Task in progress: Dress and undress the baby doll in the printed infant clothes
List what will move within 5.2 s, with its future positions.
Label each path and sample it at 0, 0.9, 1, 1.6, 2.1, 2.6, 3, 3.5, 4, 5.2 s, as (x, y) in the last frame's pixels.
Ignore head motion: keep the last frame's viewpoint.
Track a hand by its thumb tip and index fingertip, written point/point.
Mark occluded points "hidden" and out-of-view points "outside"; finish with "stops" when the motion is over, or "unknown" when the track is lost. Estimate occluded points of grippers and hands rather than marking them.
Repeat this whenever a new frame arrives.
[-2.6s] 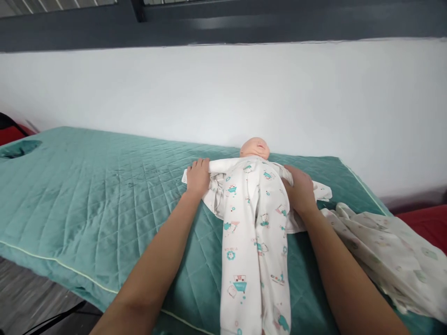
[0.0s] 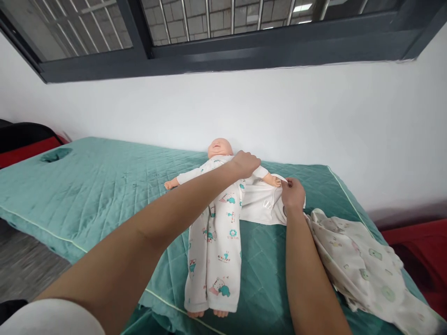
baby doll: (219, 172) (230, 183) stops
white baby pants with teal print: (215, 237) (215, 237) (215, 237) (205, 233) (204, 242) (207, 248) (203, 255) (205, 251) (205, 234) (202, 251)
white baby shirt with teal print: (261, 200) (269, 206) stops
left hand: (248, 169)/(254, 166) (212, 170)/(214, 166) (211, 171)/(213, 167) (218, 177)/(217, 175) (211, 185)/(211, 188) (203, 203)/(202, 202) (198, 202)/(200, 198) (199, 199)/(201, 190) (206, 186)/(211, 178) (204, 214)/(201, 212)
right hand: (282, 180)/(282, 180) (241, 179)/(243, 174) (233, 179)/(236, 172) (223, 185)/(232, 170) (225, 189)/(233, 190) (232, 195)/(237, 196) (235, 214)/(239, 220) (234, 212)/(244, 226) (233, 209)/(240, 206) (227, 222)/(236, 236)

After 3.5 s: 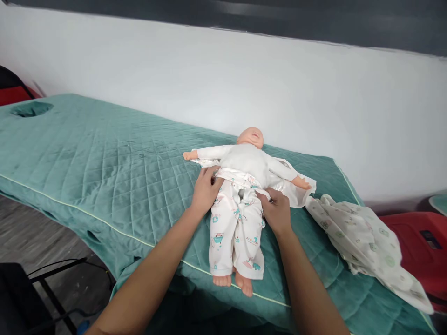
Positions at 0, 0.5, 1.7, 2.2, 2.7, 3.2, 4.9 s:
white baby pants with teal print: (237, 223) (238, 208) (235, 219) (234, 220) (233, 226) (231, 228) (261, 254)
left hand: (220, 176)/(221, 167) (227, 163)/(232, 156) (229, 190)/(223, 189) (227, 208)/(219, 204) (227, 208)/(219, 203) (223, 258)/(218, 219) (190, 157)/(189, 138)
right hand: (257, 191)/(266, 204) (257, 188)/(262, 186) (252, 199)/(258, 213) (252, 196)/(263, 209) (245, 223)/(255, 243) (246, 225)/(250, 228) unknown

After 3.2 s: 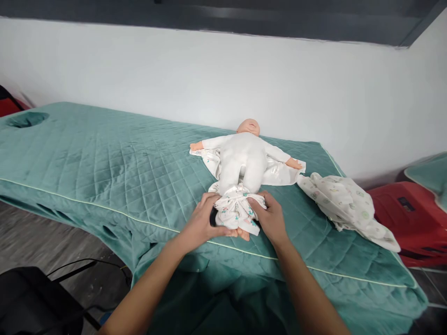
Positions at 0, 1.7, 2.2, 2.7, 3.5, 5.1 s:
baby doll: (243, 155) (243, 155) (243, 155) (243, 155) (243, 155) (188, 124)
white baby pants with teal print: (236, 208) (257, 181) (266, 145) (280, 185) (201, 150) (214, 196)
left hand: (232, 229)/(224, 199) (218, 119)/(211, 112) (246, 98)/(249, 84) unknown

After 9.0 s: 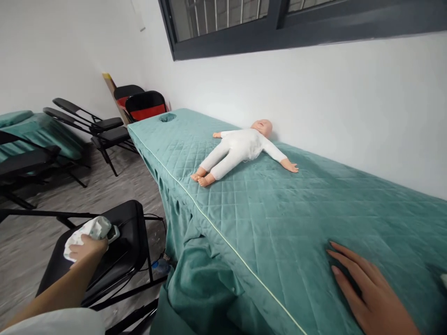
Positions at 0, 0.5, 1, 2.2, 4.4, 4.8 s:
cream baby shirt with pale green print: hidden outside outside (315, 226) (311, 231) (314, 232)
cream baby pants with pale green print: hidden outside outside (331, 213) outside outside
right hand: (331, 272)/(325, 252) outside/(351, 304) outside (351, 216)/(343, 209) outside outside

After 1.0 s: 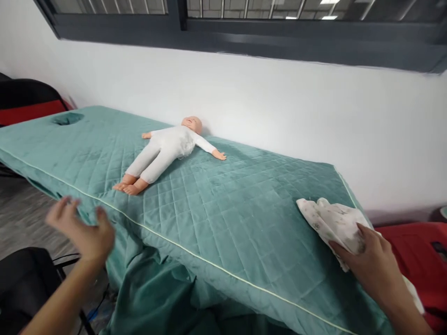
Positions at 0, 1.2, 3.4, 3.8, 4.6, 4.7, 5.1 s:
cream baby shirt with pale green print: (339, 228) (235, 195) (234, 199) (234, 200) (239, 206) (239, 199) (267, 181)
cream baby pants with pale green print: (360, 242) (239, 182) (359, 246) (358, 244) (368, 252) stops
left hand: (136, 207)/(116, 195) (216, 184)/(222, 182) (196, 181)/(201, 173) (197, 191)/(195, 187) (239, 168)/(242, 167) (240, 161)/(242, 160) (230, 145)/(241, 137)
right hand: (333, 235)/(349, 217) (252, 180)/(251, 177) (350, 241)/(349, 226) (344, 242)/(362, 224) (253, 179)/(252, 174) (258, 172)/(254, 167) (332, 159)/(314, 150)

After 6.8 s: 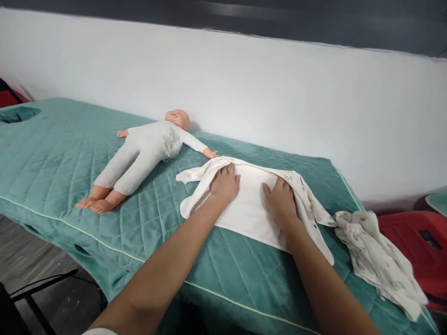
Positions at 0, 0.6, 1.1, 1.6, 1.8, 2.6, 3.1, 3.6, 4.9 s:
cream baby shirt with pale green print: (251, 203) (251, 203) (252, 198) (251, 194) (250, 195) (254, 193) (257, 193) (262, 195) (262, 198)
left hand: (238, 174)/(232, 162) (238, 173)/(233, 166) (239, 168)/(235, 165) (242, 176)/(230, 166) (244, 184)/(234, 172) (190, 171)/(187, 161) (192, 164)/(191, 165) (190, 165)/(188, 158) (183, 157)/(188, 154)
right hand: (265, 184)/(279, 176) (266, 184)/(275, 179) (265, 177)/(274, 172) (260, 185)/(271, 177) (257, 191)/(268, 181) (218, 165)/(219, 158) (223, 171)/(218, 158) (221, 171)/(218, 161) (229, 173)/(224, 166)

